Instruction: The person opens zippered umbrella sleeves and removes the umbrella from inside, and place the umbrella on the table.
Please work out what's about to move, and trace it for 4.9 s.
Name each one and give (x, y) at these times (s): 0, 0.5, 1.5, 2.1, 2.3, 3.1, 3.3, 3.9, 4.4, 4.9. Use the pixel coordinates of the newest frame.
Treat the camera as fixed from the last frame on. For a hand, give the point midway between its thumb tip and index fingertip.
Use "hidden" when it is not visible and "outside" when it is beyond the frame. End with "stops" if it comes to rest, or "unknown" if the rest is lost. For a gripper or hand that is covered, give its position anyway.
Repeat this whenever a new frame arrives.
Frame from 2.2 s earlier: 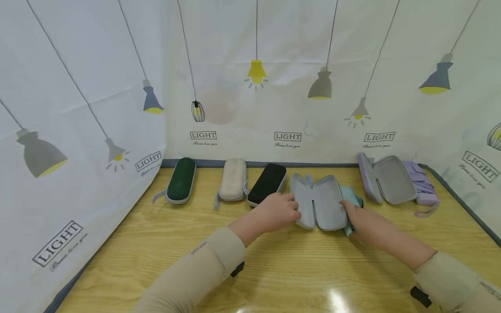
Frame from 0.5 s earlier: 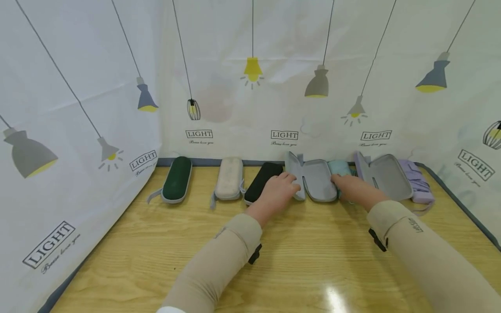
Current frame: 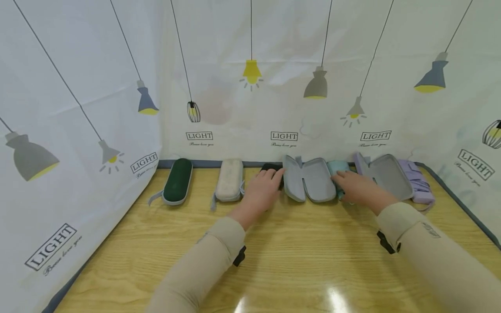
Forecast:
black zippered umbrella case: (266, 178) (267, 183) (262, 202) (265, 217) (273, 223) (297, 233) stops
left hand: (281, 180) (263, 189) (256, 209) (255, 218) (261, 223) (283, 229) (278, 222) (264, 211) stops
right hand: (332, 187) (324, 192) (303, 218) (299, 223) (301, 226) (312, 233) (308, 231) (305, 228) stops

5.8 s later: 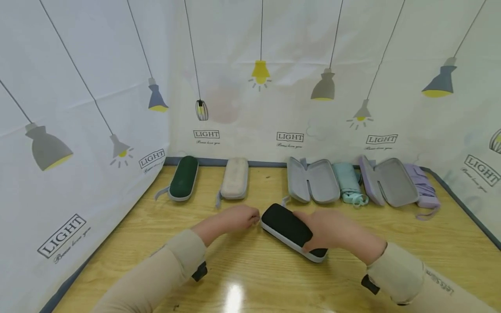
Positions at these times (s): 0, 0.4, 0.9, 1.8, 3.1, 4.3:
black zippered umbrella case: (294, 232) (287, 232) (285, 232) (277, 231) (267, 225) (267, 222)
left hand: (258, 218) (257, 215) (254, 211) (249, 214) (236, 236) (253, 200)
right hand: (295, 229) (285, 228) (286, 238) (282, 238) (255, 231) (246, 242)

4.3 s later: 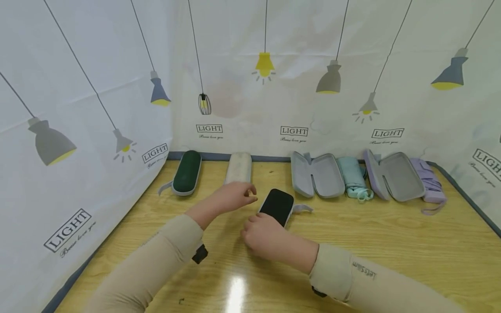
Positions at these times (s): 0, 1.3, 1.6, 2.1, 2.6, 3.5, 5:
black zippered umbrella case: (272, 217) (275, 222) (275, 222) (275, 224) (274, 226) (275, 227) (321, 234)
left hand: (257, 196) (272, 196) (272, 197) (272, 197) (272, 198) (273, 201) (313, 205)
right hand: (250, 237) (266, 259) (283, 261) (295, 250) (293, 244) (297, 224) (336, 217)

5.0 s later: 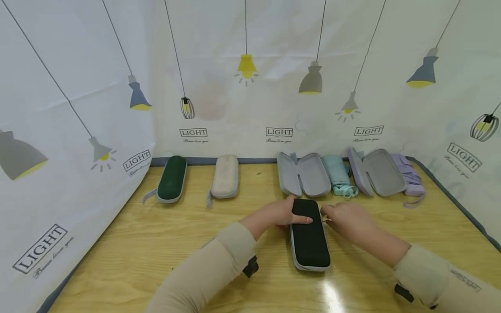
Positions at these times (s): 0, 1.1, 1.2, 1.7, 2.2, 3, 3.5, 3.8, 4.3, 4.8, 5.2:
black zippered umbrella case: (309, 234) (308, 233) (308, 233) (311, 232) (319, 233) (324, 231) (327, 230) (327, 229) (328, 226) (329, 224) (324, 225)
black folded umbrella: hidden hidden hidden (307, 235) (307, 235) (311, 233) (311, 232) (310, 231) (309, 229) (312, 226) (316, 224)
left hand: (301, 205) (288, 218) (288, 217) (287, 218) (286, 221) (290, 228) (294, 238) (295, 237) (297, 239) (301, 236) (300, 231)
right hand: (323, 216) (297, 255) (299, 255) (315, 242) (327, 237) (307, 223) (304, 222) (307, 221) (305, 225) (311, 224) (318, 220)

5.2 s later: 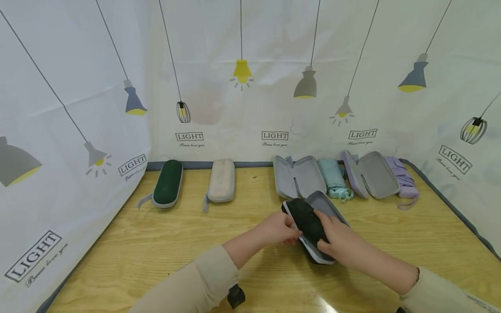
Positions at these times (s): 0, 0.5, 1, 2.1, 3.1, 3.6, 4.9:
black zippered umbrella case: (320, 227) (322, 229) (320, 229) (322, 229) (324, 230) (342, 233) (388, 226)
black folded umbrella: (312, 226) (345, 203) (361, 215) (357, 218) (364, 223) (381, 228) hidden
left hand: (296, 233) (300, 229) (298, 228) (299, 227) (303, 230) (319, 232) (358, 225)
right hand: (314, 222) (348, 206) (361, 216) (363, 228) (372, 233) (389, 241) unknown

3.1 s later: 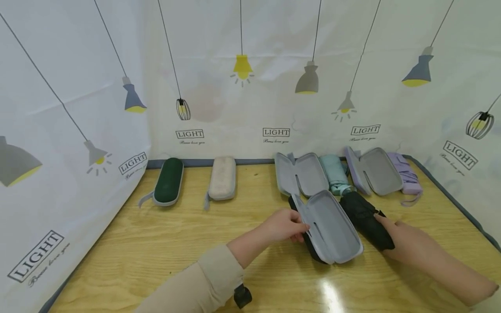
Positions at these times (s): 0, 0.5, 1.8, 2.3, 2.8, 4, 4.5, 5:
black zippered umbrella case: (326, 228) (344, 231) (391, 224) (393, 220) stops
black folded umbrella: (366, 221) (384, 225) hidden hidden (434, 218) (438, 220) stops
left hand: (304, 228) (321, 230) (360, 222) (361, 218) (359, 215) (265, 182) (225, 189) (222, 183)
right hand: (374, 231) (392, 239) unknown

